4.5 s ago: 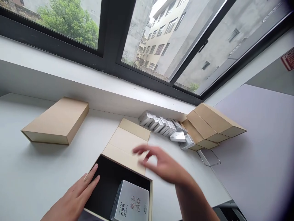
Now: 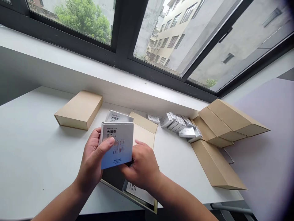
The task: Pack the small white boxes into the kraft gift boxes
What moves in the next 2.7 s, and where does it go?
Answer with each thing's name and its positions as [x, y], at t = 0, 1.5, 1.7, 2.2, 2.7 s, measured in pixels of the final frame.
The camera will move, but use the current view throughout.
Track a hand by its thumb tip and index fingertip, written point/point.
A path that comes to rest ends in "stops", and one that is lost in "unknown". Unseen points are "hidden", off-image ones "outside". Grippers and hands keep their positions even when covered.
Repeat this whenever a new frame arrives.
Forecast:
small white printed box: [119, 118] [132, 134] [134, 136] hidden hidden
small white printed box: [117, 144] [129, 155] [129, 152] [124, 163] [120, 165]
left hand: [113, 135]/[112, 129] [139, 177]/[120, 128] [139, 166]/[123, 129] [120, 170]/[135, 142] [111, 174]/[128, 145]

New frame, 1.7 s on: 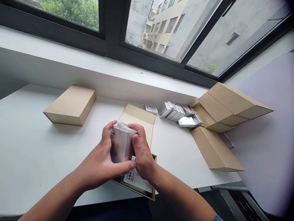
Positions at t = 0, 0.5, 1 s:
small white printed box: [121, 144] [118, 155] [116, 157]
left hand: [131, 157]/[115, 121] [114, 162]/[128, 134] [108, 166]/[124, 138]
right hand: [132, 136]/[127, 127] [130, 157]/[129, 141] [151, 125]/[155, 121]

